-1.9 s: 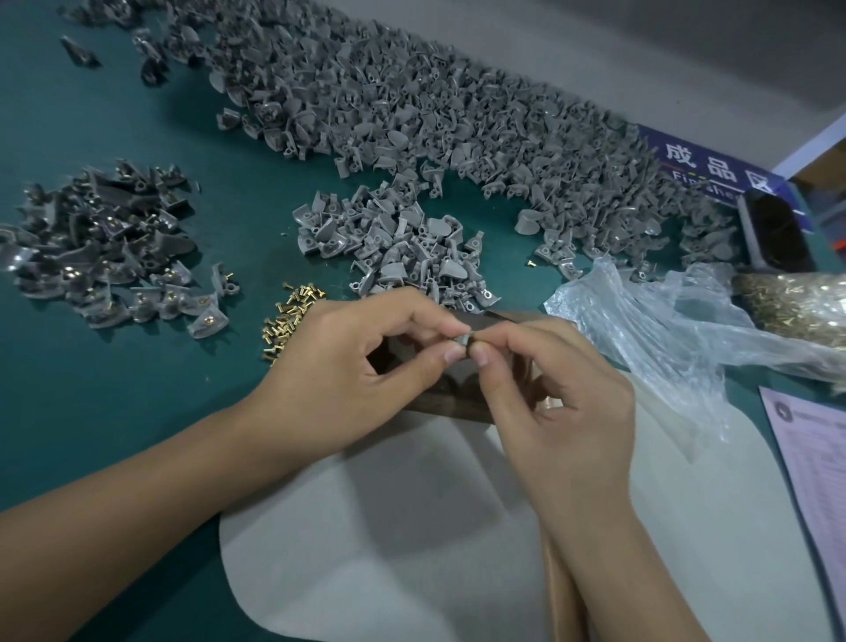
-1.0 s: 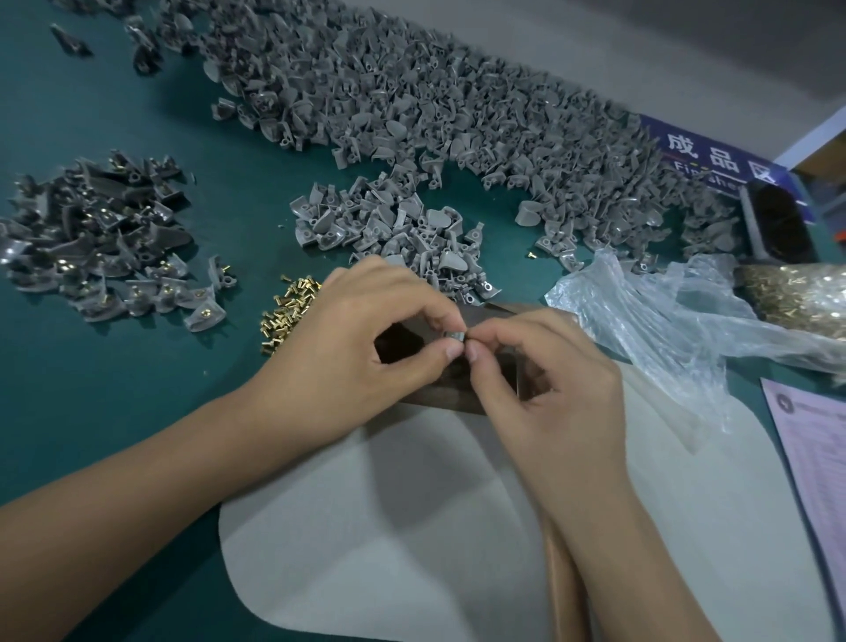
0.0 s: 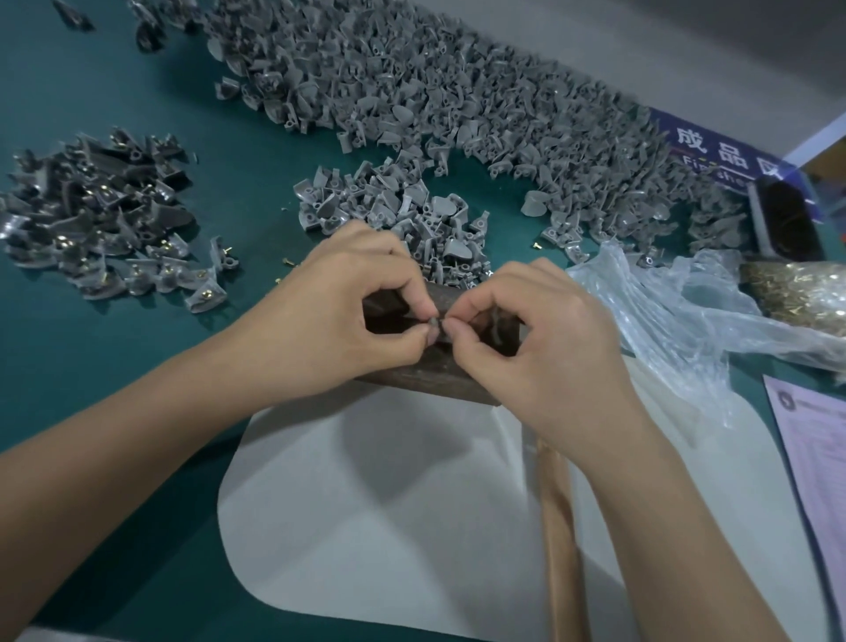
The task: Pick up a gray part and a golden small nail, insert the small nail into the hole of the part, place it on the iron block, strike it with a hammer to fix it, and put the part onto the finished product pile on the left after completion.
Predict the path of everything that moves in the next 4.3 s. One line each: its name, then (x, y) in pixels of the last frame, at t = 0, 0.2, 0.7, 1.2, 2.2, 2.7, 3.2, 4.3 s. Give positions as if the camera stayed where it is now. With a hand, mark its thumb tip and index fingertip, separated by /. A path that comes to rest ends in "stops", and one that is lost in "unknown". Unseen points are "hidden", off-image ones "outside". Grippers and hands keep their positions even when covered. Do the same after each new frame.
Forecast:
hammer with wooden handle: (555, 496) (555, 496) (555, 496) (555, 496) (555, 496) (555, 496) (555, 496) (556, 474)
right hand: (452, 326)/(458, 331) (455, 321)/(461, 331) (458, 315)/(461, 325) (455, 324)/(450, 325) (455, 317)/(454, 323) (454, 325)/(448, 320) (563, 362)/(577, 383) (592, 518)/(515, 420)

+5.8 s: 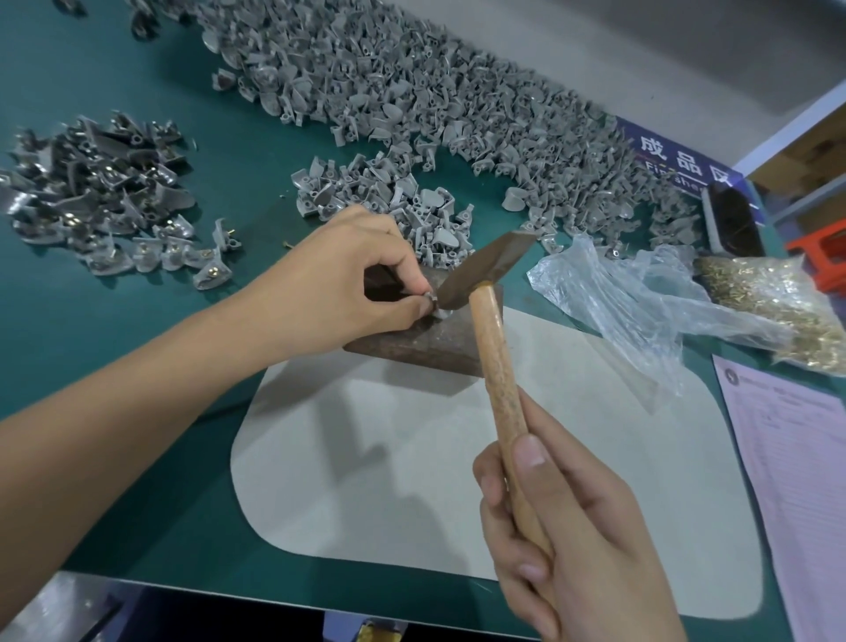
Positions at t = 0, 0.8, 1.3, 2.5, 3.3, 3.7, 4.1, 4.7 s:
small gray plastic part: (438, 308) (441, 307) (438, 306) (444, 279) (435, 256) (442, 263) (440, 248) (442, 261)
small golden nail: hidden (440, 304) (438, 305) (446, 279) (435, 256) (437, 252) (440, 248) hidden
hammer with wooden handle: (506, 404) (515, 395) (528, 395) (563, 494) stops
left hand: (432, 305)/(423, 299) (432, 305)/(423, 300) (425, 305)/(422, 302) (432, 286)/(436, 272) (417, 263)/(420, 247) (426, 262)/(441, 245) (421, 247)/(431, 225) (421, 268)/(432, 246)
right hand: (520, 449)/(484, 374) (526, 445)/(491, 371) (524, 433)/(508, 371) (470, 284)/(479, 261) (464, 261)/(464, 236) (468, 266)/(460, 246) (466, 260)/(462, 255) (468, 265)/(464, 271)

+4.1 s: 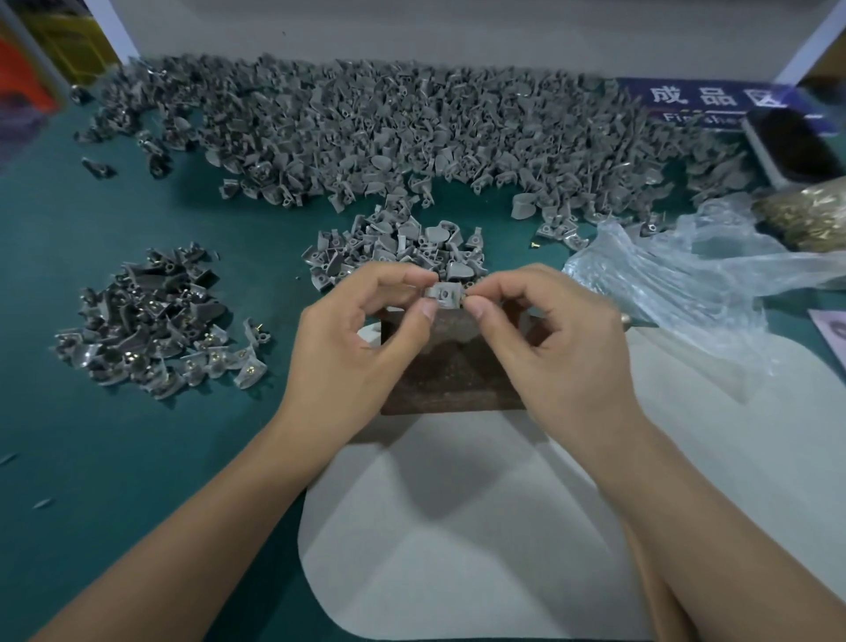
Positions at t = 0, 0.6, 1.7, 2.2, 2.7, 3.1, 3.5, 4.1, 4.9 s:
small gray plastic part: (446, 295) (452, 307) (446, 310) (445, 313) (448, 308) (467, 321) (461, 338) stops
small golden nail: (446, 295) hidden hidden hidden (452, 298) (467, 317) (459, 334) (457, 336) hidden
hammer with wooden handle: (645, 563) (645, 563) (645, 563) (645, 563) (645, 563) (645, 563) (638, 508) (581, 452) (544, 446)
left hand: (427, 299)/(430, 277) (433, 318)/(437, 295) (429, 319)/(434, 300) (435, 319)/(439, 299) (441, 313)/(442, 291) (460, 321)/(455, 312) (450, 340)/(446, 333) (454, 336)/(452, 338) (457, 340)/(453, 338)
right hand: (476, 299)/(471, 295) (479, 304)/(478, 310) (470, 306)/(469, 310) (468, 313)/(469, 318) (464, 307)/(460, 311) (540, 280)/(529, 282) (588, 400)/(611, 403) (557, 381)/(529, 428) (537, 384)/(530, 460)

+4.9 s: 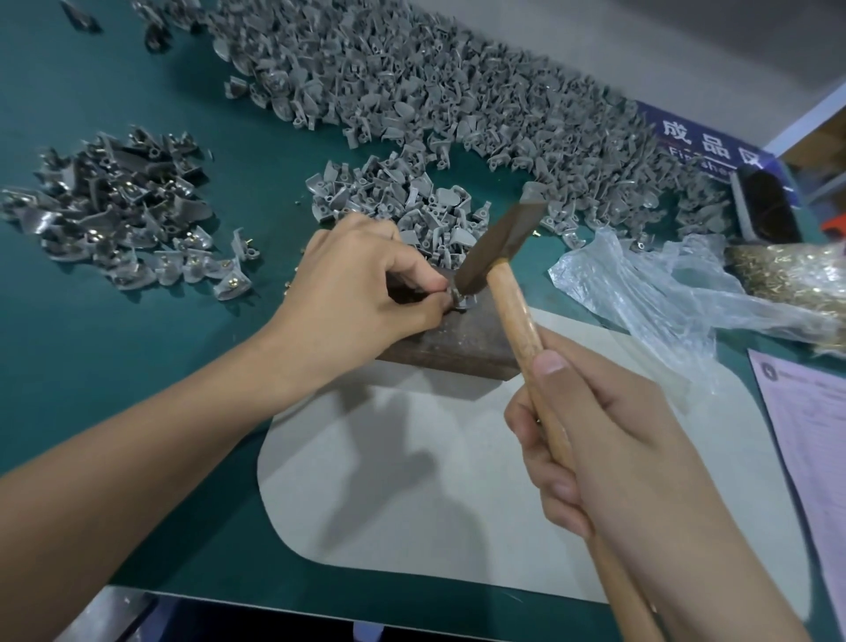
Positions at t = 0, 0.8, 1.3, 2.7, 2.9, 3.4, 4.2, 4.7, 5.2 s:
hammer with wooden handle: (547, 397) (542, 382) (534, 370) (532, 357) (530, 352) (530, 352) (526, 350) (545, 352) (536, 356)
right hand: (538, 348)/(519, 414) (539, 343)/(511, 406) (544, 359)/(500, 400) (542, 362)/(499, 398) (545, 363)/(506, 400) (541, 371)/(490, 366) (543, 363)/(503, 389) (568, 365)/(522, 380) (560, 370)/(512, 377)

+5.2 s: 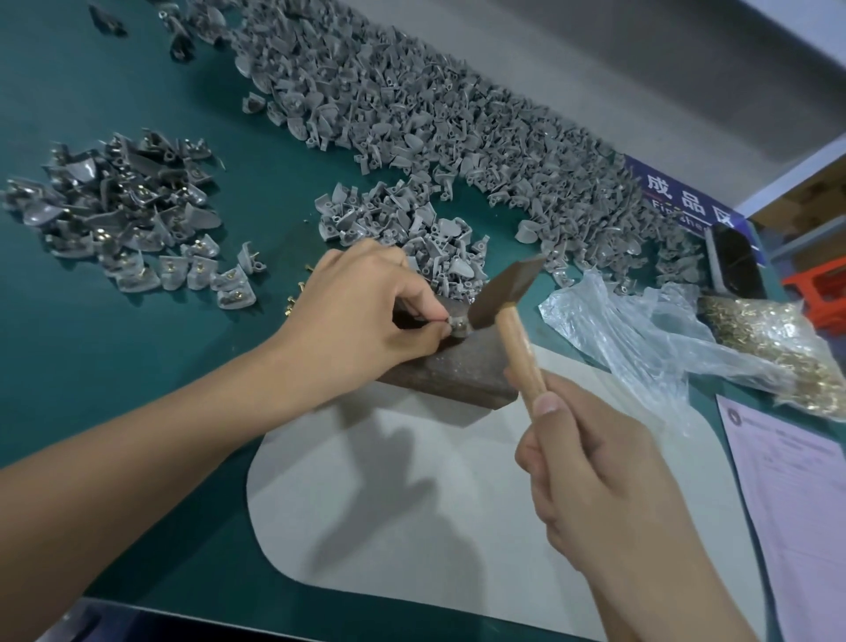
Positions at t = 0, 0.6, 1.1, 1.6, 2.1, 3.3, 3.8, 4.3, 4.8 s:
small gray plastic part: (457, 327) (460, 322) (461, 312) (299, 295) (157, 277) hidden hidden hidden hidden
hammer with wooden handle: (533, 390) (575, 386) (555, 477) (602, 451) stops
small golden nail: hidden hidden hidden hidden hidden hidden (366, 199) (504, 218) (498, 221)
left hand: (454, 325)/(452, 328) (450, 325)/(442, 323) (449, 308)/(445, 314) (276, 297)/(274, 294) (163, 274)/(159, 279) (294, 333)/(300, 312) (362, 200)/(353, 189) (444, 195)/(444, 187) (471, 243)/(439, 218)
right hand: (553, 405)/(504, 407) (580, 391)/(532, 394) (550, 432)/(549, 406) (322, 298)/(312, 263) (290, 289)/(275, 283) (394, 211)/(367, 204) (375, 220)/(369, 201) (512, 201)/(507, 213) (509, 215)/(503, 232)

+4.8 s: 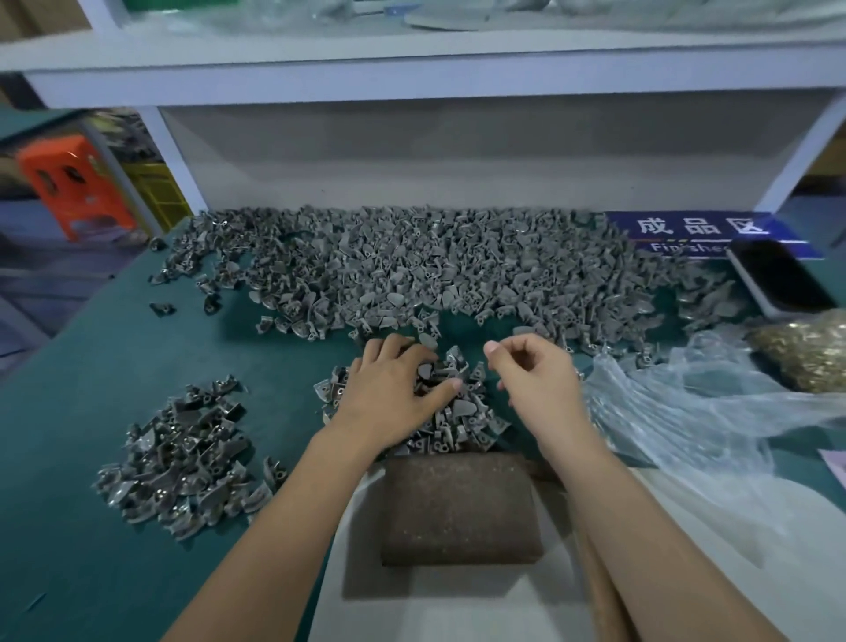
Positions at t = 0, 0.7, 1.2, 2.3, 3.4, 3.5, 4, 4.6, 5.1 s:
small golden nail: (476, 356) (469, 363) hidden hidden (466, 427) (469, 427) (471, 427) (476, 426) (464, 418)
left hand: (461, 381)/(434, 358) (446, 383)/(434, 362) (420, 397)/(415, 348) (448, 441)/(470, 408) (457, 435)/(463, 420) (463, 434)/(465, 419) (464, 434)/(463, 421) (462, 435)/(471, 422) (455, 428)/(457, 418)
right hand: (489, 341)/(489, 358) (473, 349)/(477, 356) (482, 346)/(474, 332) (477, 431)/(472, 416) (476, 429)/(467, 419) (476, 428)/(468, 416) (481, 426)/(470, 413) (485, 429)/(479, 420) (474, 423)/(471, 424)

